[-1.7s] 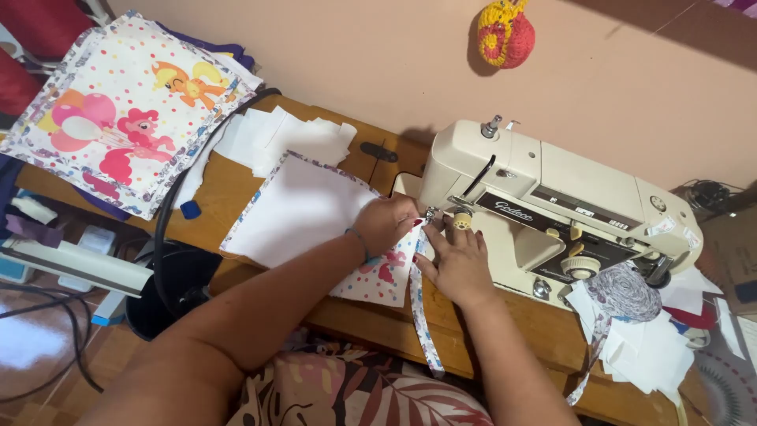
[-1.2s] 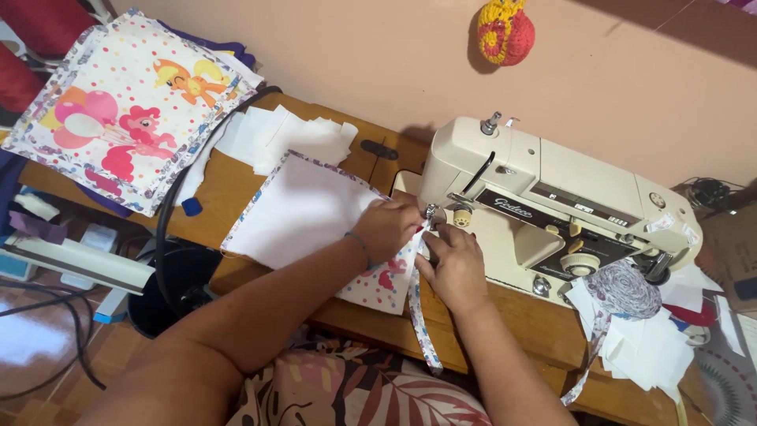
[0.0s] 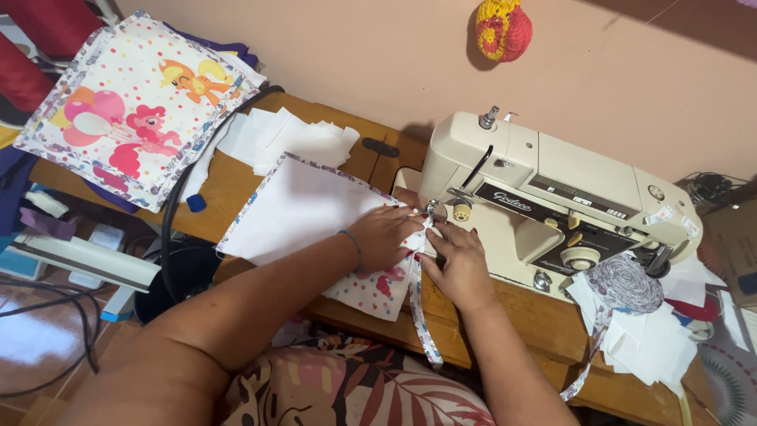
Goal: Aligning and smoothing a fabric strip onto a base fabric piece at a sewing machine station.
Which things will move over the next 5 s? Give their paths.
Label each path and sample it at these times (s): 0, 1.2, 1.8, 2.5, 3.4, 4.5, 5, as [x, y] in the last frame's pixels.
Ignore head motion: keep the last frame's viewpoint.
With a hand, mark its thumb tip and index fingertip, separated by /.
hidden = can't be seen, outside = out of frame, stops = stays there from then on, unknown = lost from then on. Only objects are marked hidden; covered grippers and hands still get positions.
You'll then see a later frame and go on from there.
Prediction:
left hand: [406, 251]/[419, 228] [407, 257]/[421, 231] [406, 258]/[420, 231] [407, 260]/[421, 233] [404, 261]/[419, 240] [399, 264]/[413, 243] [397, 263]/[414, 240]
right hand: [419, 259]/[426, 233] [440, 244]/[430, 231] [445, 251]/[431, 235] [432, 263]/[425, 232] [425, 260]/[426, 229] [431, 242]/[425, 229] [431, 243]/[424, 229]

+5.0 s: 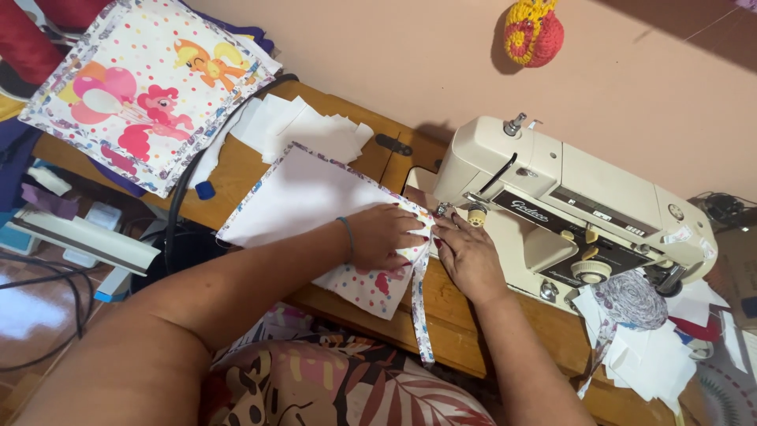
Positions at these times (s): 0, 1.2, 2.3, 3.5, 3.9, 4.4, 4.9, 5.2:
left hand: [405, 261]/[424, 239] [412, 267]/[425, 245] [415, 274]/[429, 234] [419, 267]/[431, 230] stops
right hand: [439, 244]/[433, 229] [431, 243]/[431, 229] [426, 242]/[429, 225] [437, 243]/[433, 221] [441, 241]/[435, 227] [480, 190]/[473, 188] [458, 208]/[463, 214] [448, 233]/[456, 236]

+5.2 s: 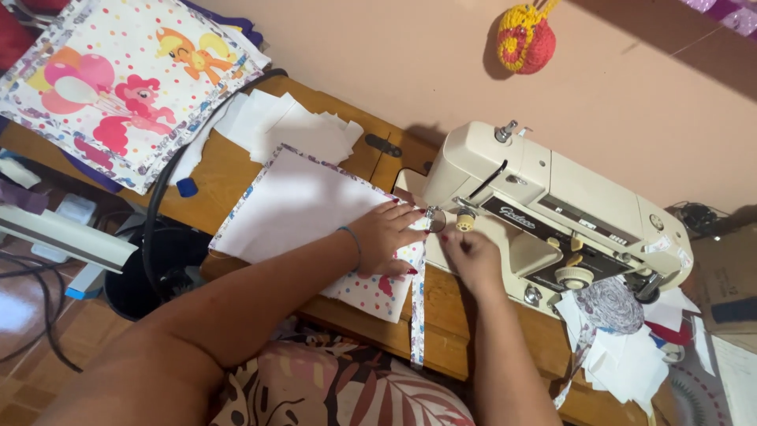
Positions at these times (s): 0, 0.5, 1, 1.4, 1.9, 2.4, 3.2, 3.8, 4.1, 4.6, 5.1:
right hand: [439, 236]/[446, 239] [442, 237]/[438, 231] [438, 229]/[429, 222] [445, 229]/[439, 221] [435, 235]/[434, 226] [439, 232]/[438, 228] [477, 227]/[476, 226] [519, 316]/[519, 307] [457, 266]/[462, 235] outside/[743, 267] [748, 267]/[718, 288]

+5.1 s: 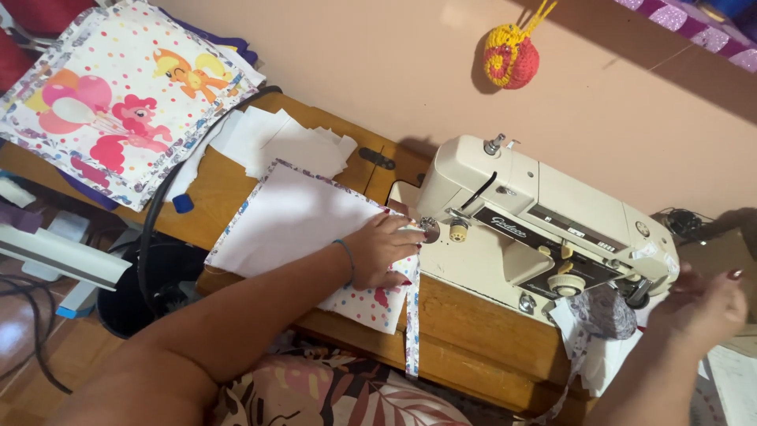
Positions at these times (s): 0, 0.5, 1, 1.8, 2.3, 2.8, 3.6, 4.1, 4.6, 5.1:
right hand: [732, 271]/[705, 293] [710, 261]/[698, 260] [660, 283]/[661, 258] [463, 222]/[458, 223] [451, 221]/[446, 229] [441, 247]/[442, 264] [560, 292]/[651, 249] [566, 293]/[654, 242] [658, 241]/[639, 234] [667, 292]/[696, 267]

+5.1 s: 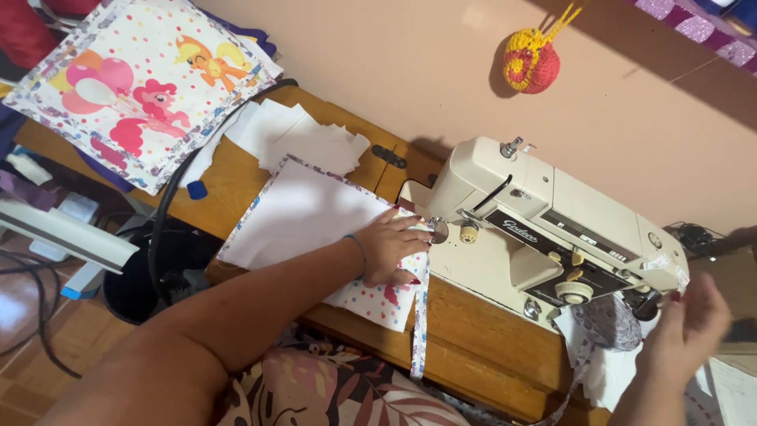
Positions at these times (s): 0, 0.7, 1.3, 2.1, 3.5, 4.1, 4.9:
right hand: [676, 305]/[707, 282] [467, 216]/[465, 220] [449, 225]/[459, 230] [574, 307]/[673, 274] [578, 301]/[673, 274] [679, 293]/[744, 277] [692, 309]/[713, 274]

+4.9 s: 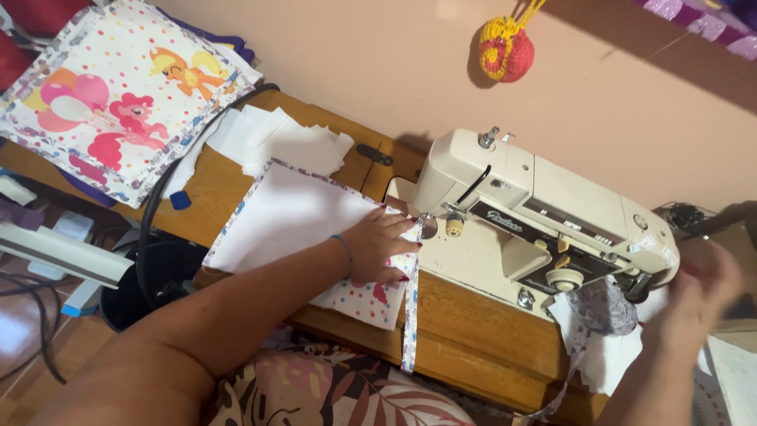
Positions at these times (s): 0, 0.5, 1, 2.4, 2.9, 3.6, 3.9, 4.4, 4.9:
right hand: [682, 286]/[701, 250] [684, 269]/[682, 235] [465, 311]/[472, 310] [449, 202]/[446, 203] [451, 203]/[445, 203] [444, 211]/[437, 224] stops

